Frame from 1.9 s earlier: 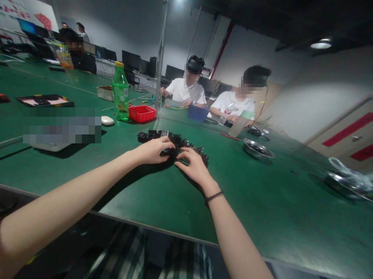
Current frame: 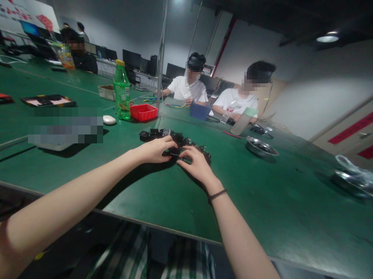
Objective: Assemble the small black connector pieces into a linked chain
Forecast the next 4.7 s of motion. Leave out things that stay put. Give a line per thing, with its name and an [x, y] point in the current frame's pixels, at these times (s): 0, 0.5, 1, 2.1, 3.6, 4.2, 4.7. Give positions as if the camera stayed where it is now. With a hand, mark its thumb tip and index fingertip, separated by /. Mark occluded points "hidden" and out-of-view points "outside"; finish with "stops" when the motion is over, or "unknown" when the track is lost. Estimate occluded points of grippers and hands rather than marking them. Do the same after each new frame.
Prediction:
right hand: [178, 161]/[179, 158] [178, 161]/[179, 158] [178, 161]/[179, 159] [179, 162]/[181, 151] stops

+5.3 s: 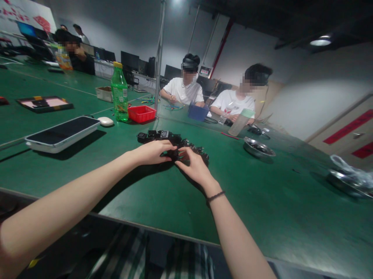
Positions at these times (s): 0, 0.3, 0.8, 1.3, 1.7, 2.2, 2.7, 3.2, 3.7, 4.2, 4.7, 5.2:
left hand: [171, 159]/[177, 151] [171, 159]/[176, 152] [170, 159]/[176, 151] [171, 160]/[176, 150] [170, 160]/[177, 148] [170, 159]/[178, 147] [167, 157]/[177, 144] [165, 153]/[174, 142] [165, 154]/[175, 144] [167, 155]/[177, 145] [168, 156]/[178, 147] [169, 159]/[178, 151]
right hand: [177, 162]/[177, 153] [177, 162]/[177, 152] [177, 162]/[177, 153] [177, 162]/[177, 153] [177, 162]/[177, 152] [180, 160]/[178, 151] [184, 159]/[181, 150] [187, 158]/[182, 156] stops

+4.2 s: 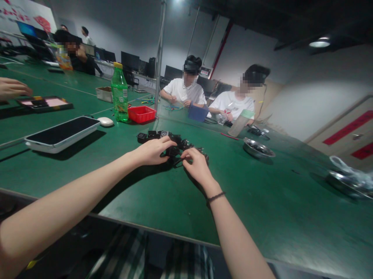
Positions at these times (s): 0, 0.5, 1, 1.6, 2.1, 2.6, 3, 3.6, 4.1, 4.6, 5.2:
right hand: [186, 161]/[181, 159] [186, 161]/[181, 159] [186, 160]/[180, 158] [184, 160]/[180, 152] [183, 161]/[179, 151] [175, 166]/[178, 150] stops

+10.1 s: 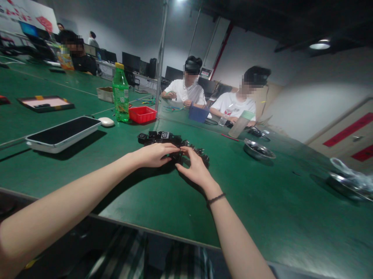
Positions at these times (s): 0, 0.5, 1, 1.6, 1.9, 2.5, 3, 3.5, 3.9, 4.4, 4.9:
small black connector piece: [175, 157] [176, 157] [175, 157] [175, 156] [175, 156] [174, 155] [173, 155] [175, 152] [178, 148] stops
left hand: [170, 159]/[180, 153] [171, 160]/[181, 153] [170, 159]/[180, 152] [170, 159]/[180, 152] [170, 159]/[179, 150] [169, 161]/[178, 149] [168, 162]/[177, 148] [172, 161]/[179, 143] [177, 155]/[179, 141] [179, 147]/[180, 145] [180, 150]/[180, 146]
right hand: [178, 165]/[178, 149] [177, 164]/[179, 149] [178, 165]/[179, 149] [178, 165]/[179, 151] [178, 164]/[178, 155] [178, 165]/[178, 156] [177, 165]/[177, 157] [178, 161]/[179, 153] stops

